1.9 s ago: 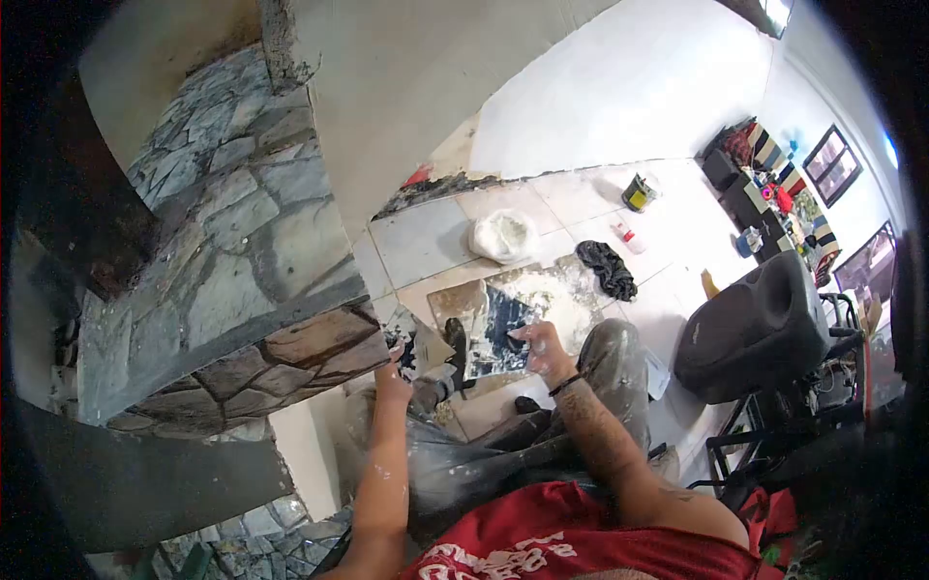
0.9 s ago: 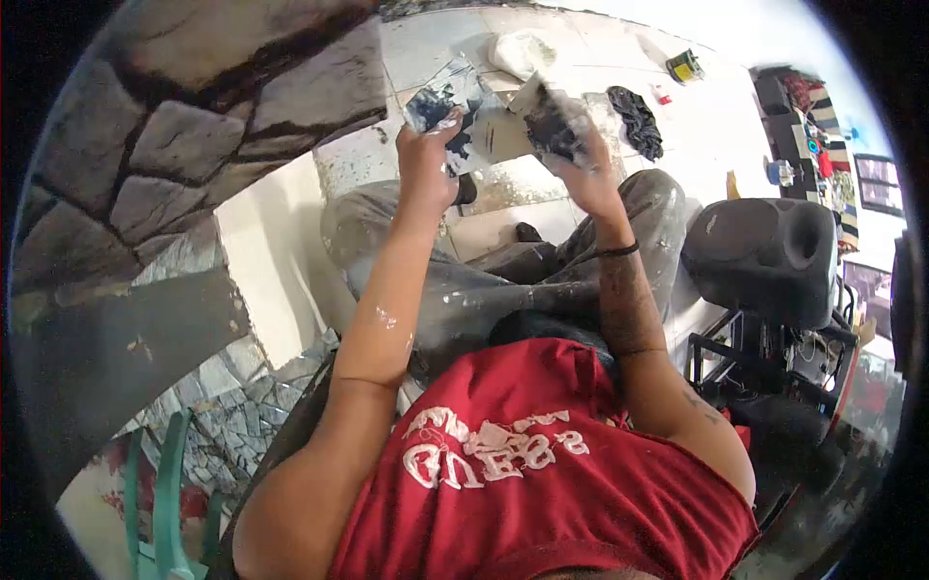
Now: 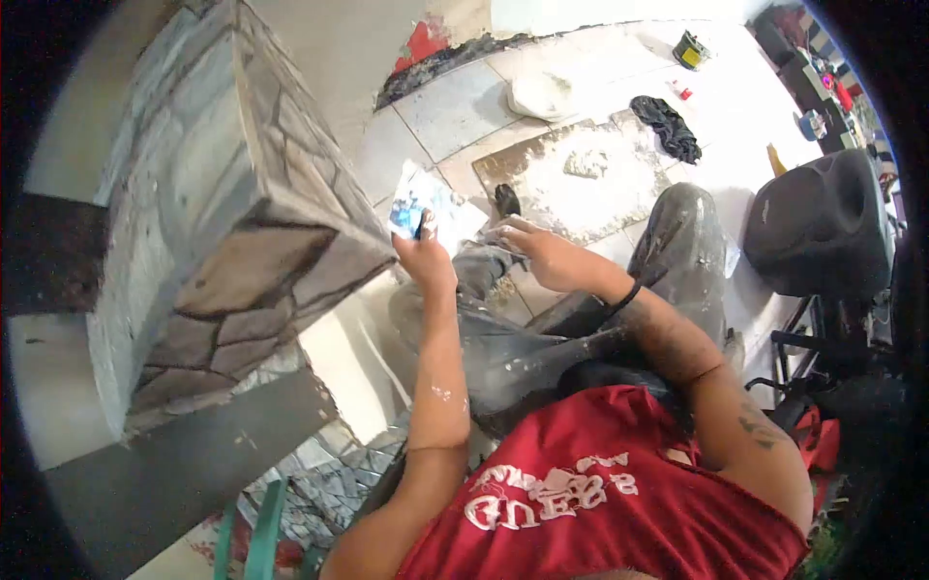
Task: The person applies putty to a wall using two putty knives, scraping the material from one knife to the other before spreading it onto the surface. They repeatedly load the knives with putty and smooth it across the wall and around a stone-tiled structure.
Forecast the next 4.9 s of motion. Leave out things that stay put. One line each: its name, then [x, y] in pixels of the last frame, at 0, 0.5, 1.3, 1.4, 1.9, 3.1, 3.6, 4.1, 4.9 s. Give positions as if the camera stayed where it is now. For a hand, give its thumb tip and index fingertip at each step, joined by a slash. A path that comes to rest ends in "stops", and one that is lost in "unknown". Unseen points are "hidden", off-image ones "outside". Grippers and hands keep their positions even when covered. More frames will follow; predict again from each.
wide metal putty knife: [433, 209] [418, 222] [420, 233] [420, 236] [410, 232] [404, 234] [418, 238] [477, 263] [480, 254]
dark blue steel putty knife: [502, 239] [422, 84] [421, 56] [419, 59] [399, 98] [390, 128] [424, 41] [383, 120] [433, 13]
left hand: [430, 213]/[414, 202] [408, 225]/[400, 215] [406, 245]/[401, 239] [410, 246]/[403, 239] [404, 235]/[399, 231] [405, 241]/[394, 234] [420, 243]/[411, 234] [470, 254]/[458, 240] [472, 250]/[465, 239]
right hand: [531, 257]/[494, 225] [434, 114]/[424, 72] [415, 79]/[402, 54] [410, 84]/[397, 60] [390, 122]/[375, 99] [388, 149]/[377, 130] [413, 68]/[408, 42] [373, 141]/[363, 123] [427, 40]/[423, 16]

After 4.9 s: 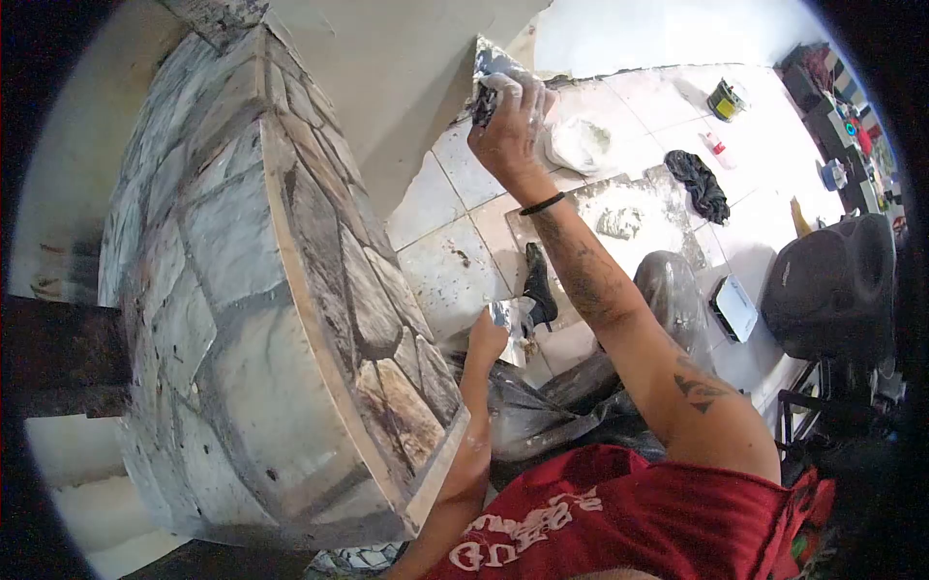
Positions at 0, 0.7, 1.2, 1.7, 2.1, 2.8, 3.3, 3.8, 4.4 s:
dark blue steel putty knife: [499, 77] [417, 211] [511, 52] [435, 164] [492, 151] [453, 145] [467, 178] [488, 75] [431, 262]
right hand: [487, 108]/[488, 82] [411, 232]/[401, 215] [491, 85]/[505, 54] [425, 193]/[412, 169] [478, 177]/[475, 150] [439, 169]/[426, 147] [462, 203]/[453, 184] [477, 104]/[470, 77] [440, 273]/[419, 262]

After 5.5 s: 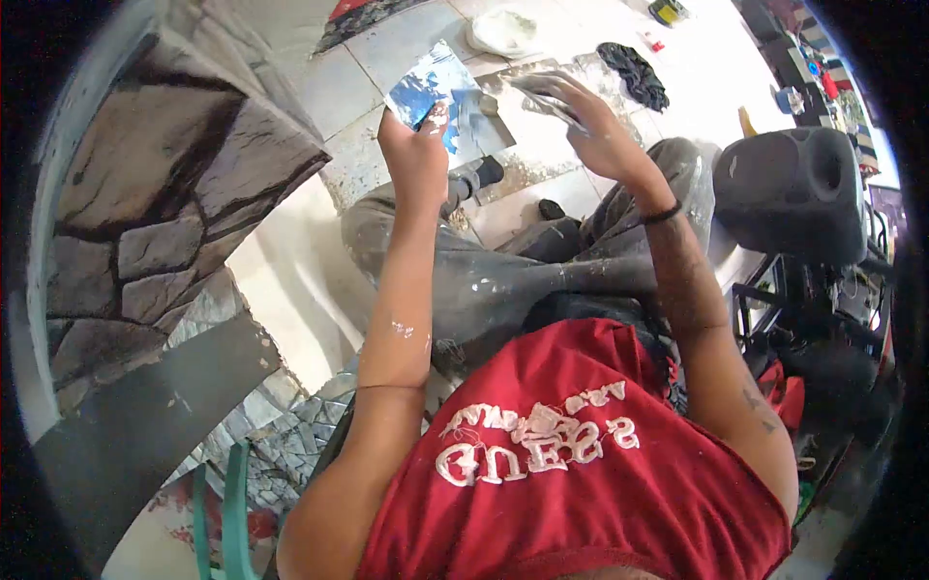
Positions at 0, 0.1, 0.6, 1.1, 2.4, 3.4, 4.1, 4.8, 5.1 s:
wide metal putty knife: [447, 104] [447, 103] [415, 106] [377, 151] [346, 163] [345, 157] [343, 156] [353, 156] [346, 152]
dark blue steel putty knife: [544, 99] [512, 98] [487, 168] [498, 84] [334, 52] [328, 74] [333, 53] outside [330, 46]
left hand: [444, 105]/[431, 86] [441, 106]/[431, 88] [405, 100]/[397, 92] [373, 157]/[355, 148] [343, 172]/[317, 171] [345, 160]/[314, 159] [349, 164]/[315, 161] [346, 168]/[320, 164] [342, 162]/[315, 161]
right hand: [579, 128]/[529, 86] [557, 132]/[504, 95] [523, 182]/[476, 154] [529, 91]/[519, 83] [321, 78]/[315, 71] [325, 96]/[316, 92] [318, 76]/[314, 71] outside [314, 71]/[308, 66]

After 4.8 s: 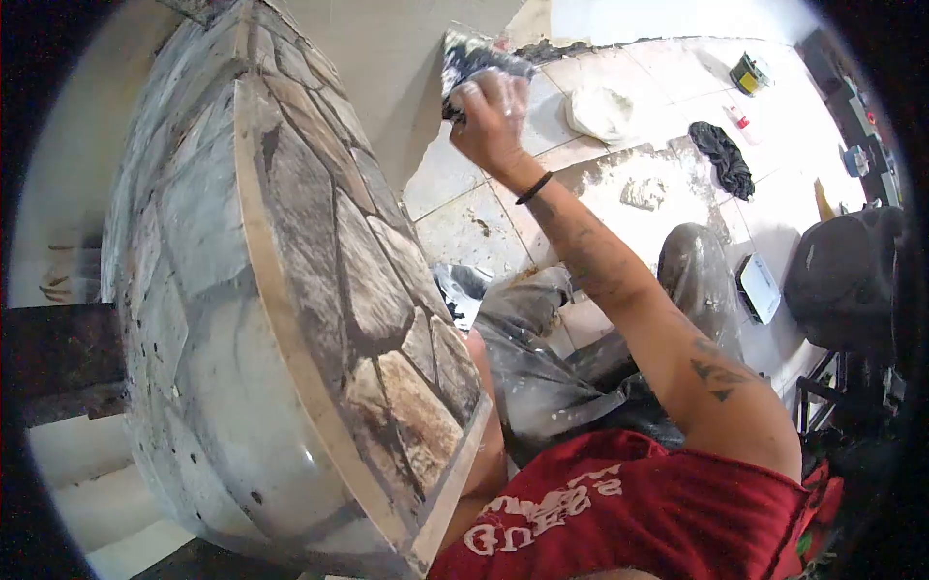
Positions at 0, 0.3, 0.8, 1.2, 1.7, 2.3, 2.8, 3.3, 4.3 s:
wide metal putty knife: [462, 293] [456, 291] [459, 291] [464, 290] [456, 290] [453, 291] [534, 278] [530, 286] [524, 284]
dark blue steel putty knife: [482, 72] [437, 160] [506, 109] [477, 40] [424, 146] [450, 235] [637, 256] [655, 166] [441, 80]
left hand: [455, 304]/[429, 296] [452, 302]/[425, 295] [444, 300]/[424, 295] [431, 298]/[417, 293] [452, 303]/[426, 295] [455, 298]/[432, 287] [528, 290]/[510, 267] [530, 303]/[537, 279] [532, 304]/[520, 278]
right hand: [465, 112]/[460, 103] [421, 187]/[415, 182] [482, 149]/[480, 145] [471, 76]/[450, 40] [412, 176]/[388, 157] [445, 256]/[427, 235] [650, 292]/[653, 227] [664, 200]/[653, 148] [432, 110]/[414, 63]

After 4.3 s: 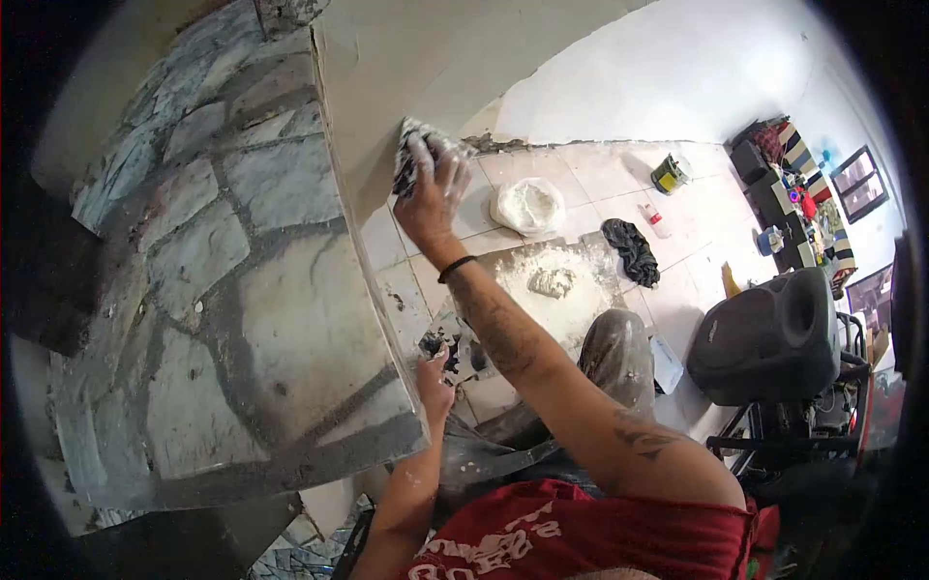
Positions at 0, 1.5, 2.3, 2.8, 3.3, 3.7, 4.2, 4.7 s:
wide metal putty knife: [444, 348] [529, 347] [676, 175] [488, 357] [469, 352] [461, 352] [464, 347] [473, 335]
dark blue steel putty knife: [428, 157] [623, 319] [590, 260] [660, 158] outside [461, 75] [627, 83] [543, 36]
left hand: [450, 366]/[441, 343] [536, 352]/[509, 330] [670, 169]/[666, 154] [486, 357]/[485, 341] [461, 358]/[466, 348] [462, 357]/[460, 346] [476, 361]/[472, 342] [465, 344]/[469, 336]
right hand: [412, 178]/[416, 138] [619, 355]/[627, 302] [604, 274]/[604, 277] [659, 172]/[659, 155] outside [445, 103]/[450, 45] [620, 119]/[620, 70] [537, 40]/outside

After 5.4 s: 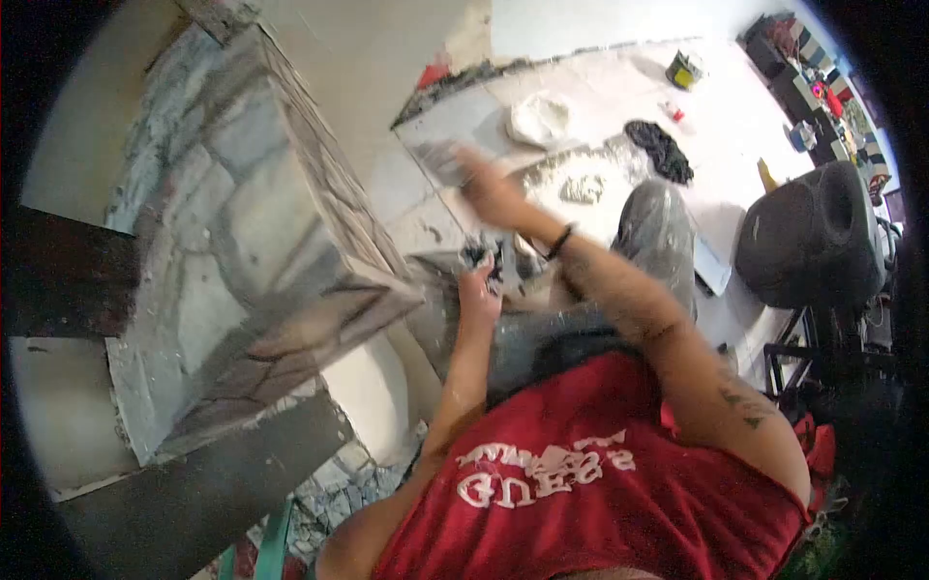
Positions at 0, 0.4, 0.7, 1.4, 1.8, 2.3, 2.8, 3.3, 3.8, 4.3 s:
wide metal putty knife: [491, 262] [483, 200] [480, 196] [426, 217] [412, 259] [400, 285] [396, 279] [410, 307] [399, 317] [454, 274]
dark blue steel putty knife: [443, 162] [578, 183] [564, 214] [510, 221] [410, 133] [389, 135] [391, 197] [407, 102] [368, 187] [488, 173]
left hand: [496, 275]/[492, 254] [485, 208]/[467, 191] [483, 196]/[467, 175] [424, 218]/[410, 201] [412, 260]/[393, 255] [401, 284]/[387, 281] [368, 294]/[368, 286] [393, 309]/[391, 303] [408, 322]/[397, 315] [446, 280]/[435, 265]
right hand: [462, 187]/[442, 151] [588, 224]/[580, 180] [592, 237]/[554, 206] [531, 229]/[503, 204] [423, 157]/[421, 131] [375, 156]/[375, 147] [401, 211]/[388, 200] [396, 121]/[386, 97] [359, 212]/[345, 189] [503, 176]/[485, 159]

